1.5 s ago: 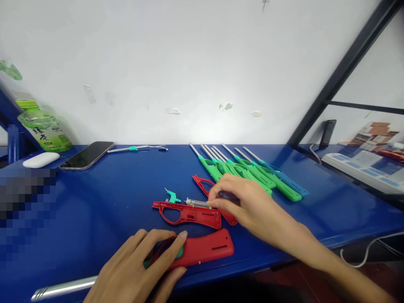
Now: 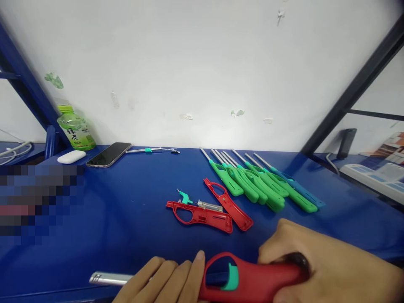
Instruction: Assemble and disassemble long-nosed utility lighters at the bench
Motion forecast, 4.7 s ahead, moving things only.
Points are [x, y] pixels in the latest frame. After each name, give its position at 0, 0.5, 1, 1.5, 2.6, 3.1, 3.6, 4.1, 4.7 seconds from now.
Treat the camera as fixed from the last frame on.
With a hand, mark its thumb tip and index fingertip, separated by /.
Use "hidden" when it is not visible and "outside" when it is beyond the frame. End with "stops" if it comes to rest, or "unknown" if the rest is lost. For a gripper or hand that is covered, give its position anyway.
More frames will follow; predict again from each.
red utility lighter body: [246, 281] [221, 257] [215, 256] [215, 255] [219, 257] [222, 260] [217, 257] [226, 258] [230, 256]
small screwdriver: [298, 263] [283, 274] [269, 284] [264, 269] hidden hidden [273, 267] [277, 265] [288, 269]
metal nozzle tube with wires: hidden hidden hidden hidden [130, 253] [136, 244] [168, 246] [149, 247] [149, 245]
clear fuel tank: hidden hidden hidden hidden [237, 249] [237, 249] [235, 249] [236, 243] [240, 239]
right hand: outside/[301, 296] [249, 264]/[232, 249] [236, 267]/[220, 243] [234, 265]/[223, 243] unknown

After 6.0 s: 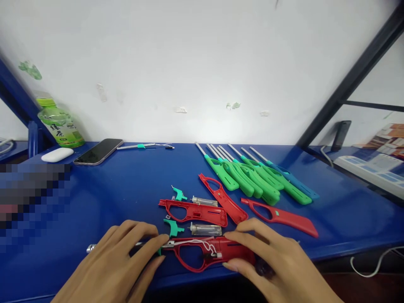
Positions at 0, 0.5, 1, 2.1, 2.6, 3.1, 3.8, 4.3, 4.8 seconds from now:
red utility lighter body: [208, 252] [211, 252] [208, 252] [242, 181] [200, 158] [219, 159] [203, 155] stops
red casing cover with green switch: [281, 217] [281, 217] [281, 217] [281, 217] [281, 217] [281, 217] [281, 217] [283, 223] [253, 163]
metal nozzle tube with wires: [158, 247] [148, 221] [137, 192] [141, 153] stops
right hand: [229, 259]/[225, 239] [229, 257]/[224, 240] [231, 260]/[225, 240] [254, 195]/[248, 179] [200, 169]/[202, 160] [227, 171]/[227, 162] [227, 161]/[228, 154] [288, 219]/[290, 220] [259, 165]/[266, 160]

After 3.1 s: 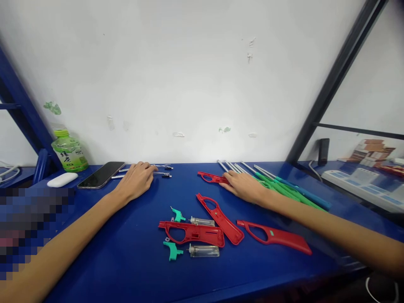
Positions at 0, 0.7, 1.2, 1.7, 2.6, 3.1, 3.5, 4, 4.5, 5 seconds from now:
red utility lighter body: [216, 178] [200, 175] stops
red casing cover with green switch: [275, 237] [275, 237] [280, 242] [246, 182] [206, 173] [204, 163] [202, 172] stops
left hand: [157, 178]/[157, 170] [158, 179]/[158, 171] [161, 179]/[161, 172] [162, 181]/[161, 172] [182, 179]/[182, 170] [195, 175]/[194, 169] [193, 179]/[192, 173] stops
right hand: [224, 189]/[224, 180] [222, 180]/[224, 174] [284, 238]/[287, 238] [251, 184]/[257, 178] [222, 180]/[218, 173] [210, 167]/[206, 160] [209, 175]/[206, 169] stops

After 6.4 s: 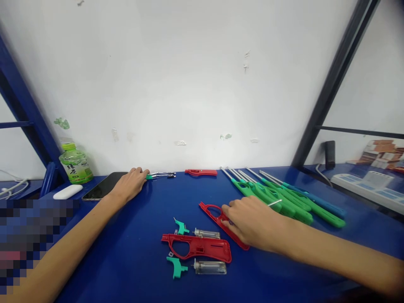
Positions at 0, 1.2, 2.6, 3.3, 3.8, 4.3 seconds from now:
red lighter casing half: [199, 247] [202, 182] [203, 179] [202, 180] [201, 180] [207, 180]
red lighter casing cover: [222, 223] [225, 216] [205, 174] [204, 176] [203, 177] [208, 178]
small screwdriver: [273, 204] hidden hidden hidden hidden [249, 197]
left hand: [152, 183]/[150, 176] [187, 182]/[185, 177] [187, 171]/[185, 167] [148, 182]/[145, 175] [149, 183]/[146, 177] [174, 199]/[176, 189]
right hand: [226, 229]/[229, 219] [220, 186]/[220, 178] [214, 180]/[213, 173] [212, 182]/[211, 175] [211, 180]/[211, 173] [227, 202]/[227, 194]

